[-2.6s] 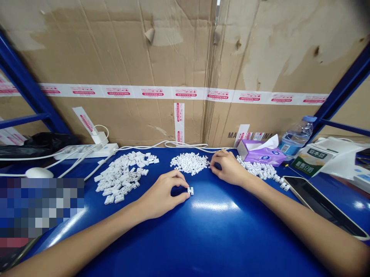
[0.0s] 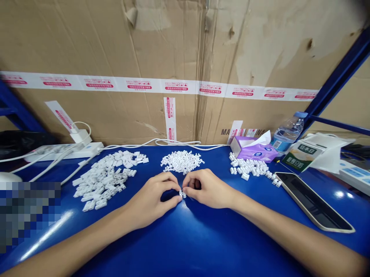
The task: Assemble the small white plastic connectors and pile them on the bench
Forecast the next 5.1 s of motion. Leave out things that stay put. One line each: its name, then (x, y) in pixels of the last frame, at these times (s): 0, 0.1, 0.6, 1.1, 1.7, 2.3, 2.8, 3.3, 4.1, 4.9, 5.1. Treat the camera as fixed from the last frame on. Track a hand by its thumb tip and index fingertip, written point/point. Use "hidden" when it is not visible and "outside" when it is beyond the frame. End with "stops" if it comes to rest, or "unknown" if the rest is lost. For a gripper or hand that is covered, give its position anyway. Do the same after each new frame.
white plastic connector housing: (183, 195) (183, 195) (182, 196) (183, 192) (189, 184) (189, 184) (189, 184) (189, 183) (187, 186) (183, 191) (183, 191)
tiny white plastic insert: hidden hidden hidden hidden hidden (165, 170) (164, 173) (162, 176) (170, 183) (180, 190) (180, 191)
left hand: (181, 196)/(184, 196) (180, 196)/(184, 197) (181, 196)/(183, 198) (181, 196)/(184, 194) (162, 172)/(167, 170) (165, 173)/(166, 170) (164, 171)/(170, 173) (160, 173)/(168, 176) (171, 184)/(173, 186) (180, 190)/(182, 196) (180, 191)/(182, 196)
right hand: (186, 191)/(184, 194) (186, 191)/(184, 192) (185, 191)/(183, 192) (186, 198)/(179, 188) (191, 188)/(188, 178) (191, 188)/(188, 179) (192, 188)/(188, 180) (192, 188)/(188, 180) (189, 191)/(188, 186) (184, 199)/(182, 194) (184, 198)/(182, 193)

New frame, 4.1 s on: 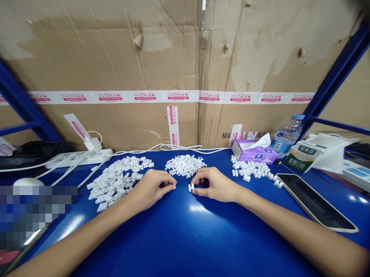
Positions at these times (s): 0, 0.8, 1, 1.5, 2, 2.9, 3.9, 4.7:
tiny white plastic insert: (175, 185) (184, 192) (184, 192) (186, 193) (186, 193) hidden hidden hidden
left hand: (176, 186)/(178, 188) (184, 191)/(185, 197) (184, 192)/(186, 198) (185, 196)/(189, 197) (183, 196)/(188, 199) (179, 189)/(184, 184) (182, 201)/(179, 182) (183, 202)/(181, 183)
right hand: (193, 192)/(191, 188) (188, 200)/(186, 195) (188, 200)/(186, 195) (192, 197)/(188, 193) (192, 197)/(189, 194) (191, 194)/(188, 190) (194, 205)/(195, 179) (194, 205)/(194, 179)

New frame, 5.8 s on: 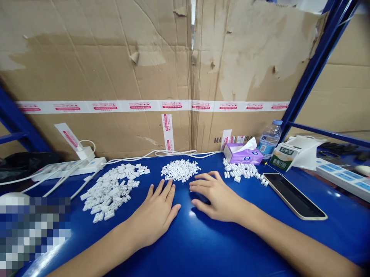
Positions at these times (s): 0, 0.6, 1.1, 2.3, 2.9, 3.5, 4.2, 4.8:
white plastic connector housing: hidden hidden hidden (170, 189) (179, 193) (182, 193) (189, 192) (189, 192)
left hand: (179, 205)/(176, 187) (179, 206)/(177, 187) (141, 179)/(146, 174) (170, 189)/(175, 189) (175, 196)/(181, 188) (159, 181)/(163, 181) (167, 188)/(170, 190) (180, 197)/(185, 188)
right hand: (193, 202)/(189, 195) (223, 172)/(229, 176) (214, 176)/(214, 175) (209, 185)/(207, 185) (204, 191)/(201, 190) (184, 195)/(183, 195) (208, 170)/(203, 168) (203, 173)/(202, 175)

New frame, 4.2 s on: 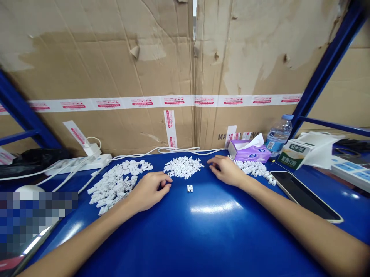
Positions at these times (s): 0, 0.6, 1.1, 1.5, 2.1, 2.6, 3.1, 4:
white plastic connector housing: (190, 189) (190, 189) (190, 192) (190, 194) stops
tiny white plastic insert: hidden hidden (197, 182) (192, 190) (190, 191) (191, 194) hidden hidden
left hand: (169, 184)/(173, 186) (182, 193)/(187, 184) (187, 196)/(190, 193) (191, 198)/(191, 196) (189, 199)/(189, 196) (190, 200)/(190, 198) (189, 199)/(189, 199) (188, 199)/(190, 197)
right hand: (211, 167)/(205, 165) (206, 170)/(204, 171) (202, 183)/(193, 184) (194, 191)/(190, 194) (190, 191)/(187, 195) (192, 194)/(185, 190) (192, 194)/(186, 188) (194, 202)/(185, 188)

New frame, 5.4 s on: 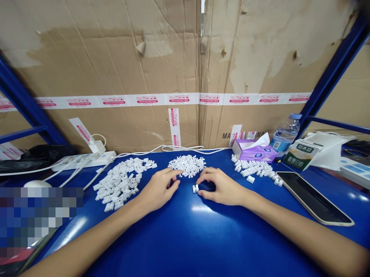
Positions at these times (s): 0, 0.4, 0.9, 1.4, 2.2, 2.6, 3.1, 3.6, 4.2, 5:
white plastic connector housing: (195, 189) (195, 189) (195, 189) (193, 191) stops
tiny white plastic insert: hidden hidden (174, 181) (185, 191) (189, 193) (190, 193) (189, 194) hidden hidden hidden
left hand: (178, 180)/(185, 173) (179, 179)/(182, 181) (173, 182)/(180, 185) (184, 188)/(188, 193) (188, 190)/(191, 195) (189, 189)/(191, 192) (188, 191)/(190, 195) (183, 184)/(186, 188) (191, 216)/(189, 189) (185, 204)/(188, 185)
right hand: (198, 194)/(196, 187) (196, 194)/(193, 188) (198, 194)/(194, 189) (197, 194)/(192, 190) (194, 197)/(190, 193) (194, 197)/(190, 193) (193, 199)/(190, 195) (192, 198)/(191, 195) (195, 205)/(192, 184) (195, 206)/(193, 180)

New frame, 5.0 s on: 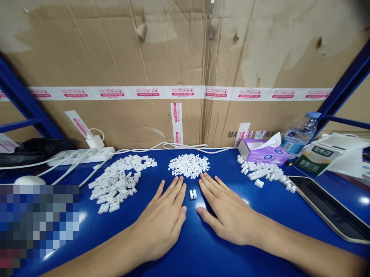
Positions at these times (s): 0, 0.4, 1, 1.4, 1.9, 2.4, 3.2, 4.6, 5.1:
white plastic connector housing: (193, 195) (193, 195) (226, 175) hidden hidden hidden hidden hidden hidden
white plastic connector housing: hidden hidden hidden hidden hidden hidden (189, 191) (197, 196) (196, 197)
left hand: (186, 208)/(190, 187) (186, 207)/(191, 185) (186, 207)/(190, 188) (187, 208)/(189, 187) (151, 162)/(152, 160) (142, 164)/(142, 166) (188, 195)/(189, 193) (197, 201)/(197, 193) (196, 201)/(195, 197)
right hand: (197, 211)/(196, 181) (199, 211)/(186, 188) (230, 173)/(227, 178) (244, 164)/(245, 168) (236, 166)/(243, 168) (227, 168)/(231, 167) (213, 184)/(212, 183) (209, 171)/(202, 167) (211, 171)/(209, 174)

